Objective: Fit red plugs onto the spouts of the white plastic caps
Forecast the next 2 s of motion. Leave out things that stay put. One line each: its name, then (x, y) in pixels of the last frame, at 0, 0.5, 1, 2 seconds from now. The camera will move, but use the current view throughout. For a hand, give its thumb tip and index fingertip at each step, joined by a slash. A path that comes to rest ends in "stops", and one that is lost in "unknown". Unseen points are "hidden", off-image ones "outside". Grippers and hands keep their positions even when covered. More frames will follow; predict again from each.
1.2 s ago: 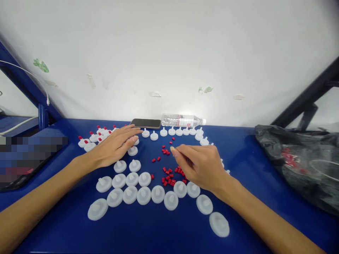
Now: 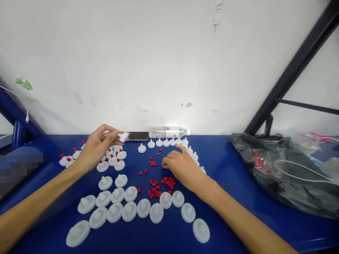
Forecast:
white plastic spout cap: (124, 137) (113, 139) (119, 148) (143, 167)
left hand: (122, 131)/(117, 134) (119, 133)/(120, 136) (127, 138)/(128, 148) (151, 176)/(153, 165)
right hand: (167, 164)/(165, 168) (165, 160)/(159, 161) (159, 162)/(160, 163) (155, 159)/(158, 167)

